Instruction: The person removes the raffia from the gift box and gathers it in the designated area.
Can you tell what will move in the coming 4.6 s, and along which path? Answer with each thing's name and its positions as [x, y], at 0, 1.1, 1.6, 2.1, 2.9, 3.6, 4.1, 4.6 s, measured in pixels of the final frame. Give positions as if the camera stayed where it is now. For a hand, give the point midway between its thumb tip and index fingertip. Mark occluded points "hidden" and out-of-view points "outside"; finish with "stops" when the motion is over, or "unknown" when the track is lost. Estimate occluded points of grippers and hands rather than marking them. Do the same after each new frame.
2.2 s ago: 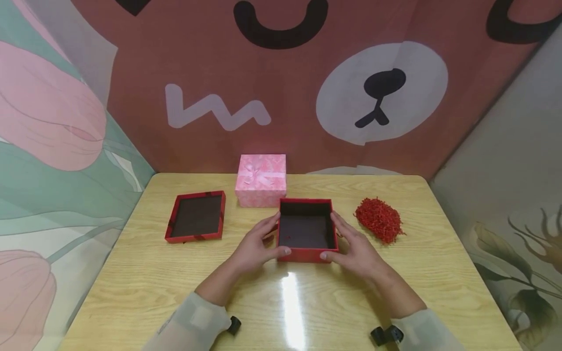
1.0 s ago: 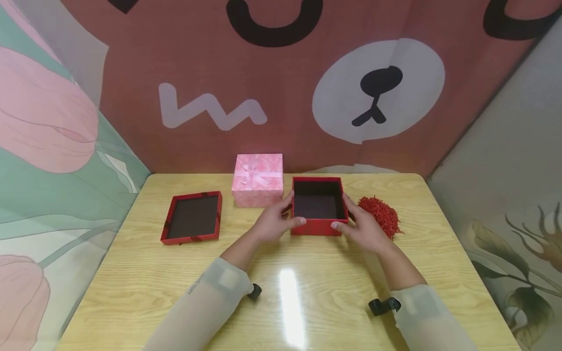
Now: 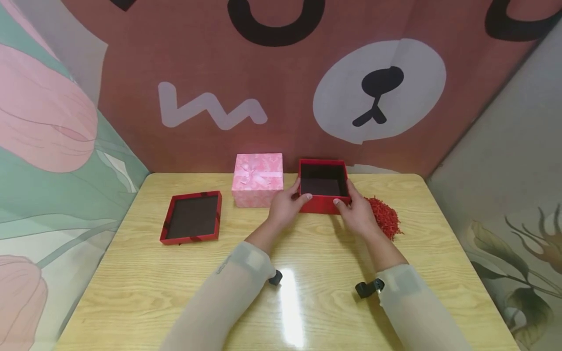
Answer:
left hand: [308, 186] [311, 180] [310, 180] [303, 182] [275, 181] [247, 181] [243, 184] [243, 184]
right hand: [346, 188] [347, 182] [344, 185] [331, 184] [303, 186] [287, 190] [282, 188] [279, 182]

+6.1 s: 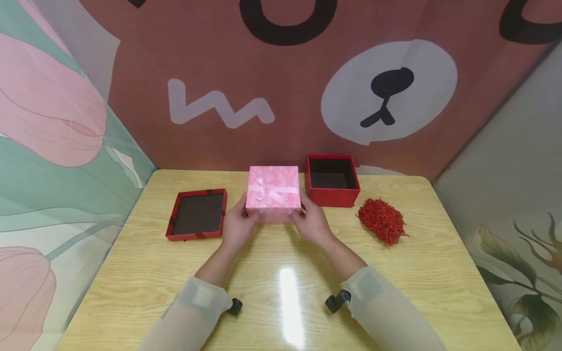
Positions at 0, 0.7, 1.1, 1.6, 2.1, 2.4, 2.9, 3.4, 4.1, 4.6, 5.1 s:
pink gift box base: [274, 215] [280, 233] [285, 246] [290, 260] [294, 266] [295, 266] [298, 238] stops
pink lid with ribbon bow: [273, 188] [280, 203] [285, 215] [291, 228] [296, 232] [295, 232] [297, 232] [296, 225] [281, 218] [262, 217] [241, 220]
left hand: [255, 201] [260, 219] [265, 232] [270, 246] [274, 251] [274, 251] [275, 250] [273, 245] [256, 240] [235, 239] [213, 241]
right hand: [295, 198] [305, 215] [310, 228] [317, 242] [322, 248] [322, 249] [325, 248] [326, 243] [311, 237] [292, 235] [274, 238]

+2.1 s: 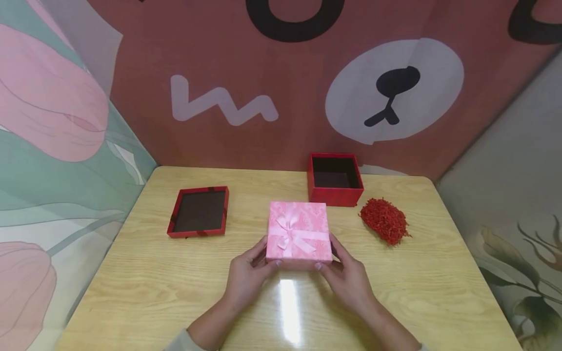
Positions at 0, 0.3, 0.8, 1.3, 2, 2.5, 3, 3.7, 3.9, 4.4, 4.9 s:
pink gift box base: [298, 265] [298, 265] [301, 237] stops
pink lid with ribbon bow: [299, 231] [299, 231] [300, 231] [299, 224] [285, 217] [265, 216] [244, 219] [213, 230] [202, 231] [198, 237] [199, 247]
left hand: [276, 249] [277, 250] [278, 249] [276, 243] [259, 238] [237, 237] [216, 239] [187, 251] [176, 253] [164, 253] [166, 256]
right hand: [325, 248] [325, 248] [328, 248] [329, 243] [315, 236] [296, 234] [277, 237] [253, 244] [245, 245] [234, 256] [229, 260]

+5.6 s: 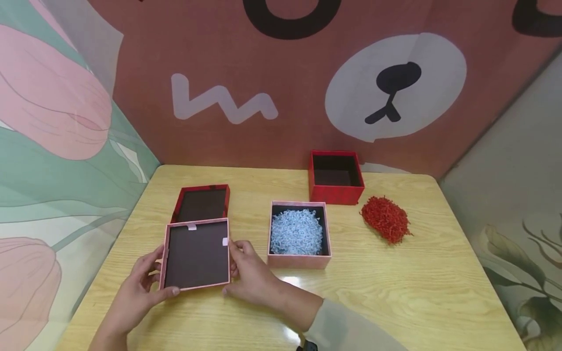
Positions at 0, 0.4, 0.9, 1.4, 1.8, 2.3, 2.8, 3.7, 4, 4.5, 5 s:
pink lid with ribbon bow: [196, 254] [194, 258] [191, 267] stops
light blue raffia bundle: [296, 232] [296, 232] [296, 232] [296, 232] [296, 232] [296, 232] [296, 232] [296, 232] [296, 232] [296, 232] [274, 236]
left hand: [174, 267] [175, 272] [168, 275] [168, 270] [165, 270] [171, 257] [202, 246] [268, 243] [277, 241] stops
right hand: [227, 264] [223, 266] [220, 276] [220, 275] [221, 273] [227, 268] [238, 270] [273, 243] [285, 232] stops

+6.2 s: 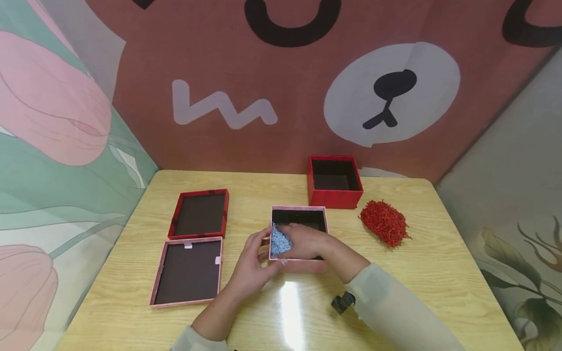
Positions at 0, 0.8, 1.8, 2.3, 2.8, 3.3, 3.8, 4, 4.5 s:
light blue raffia bundle: [281, 241] [280, 244] [297, 242] [314, 238] [338, 237] [358, 240] [354, 244] [351, 244] [348, 244]
right hand: [276, 243] [276, 252] [284, 239] [299, 230] [326, 226] [349, 226] [345, 229] [344, 229] [341, 229]

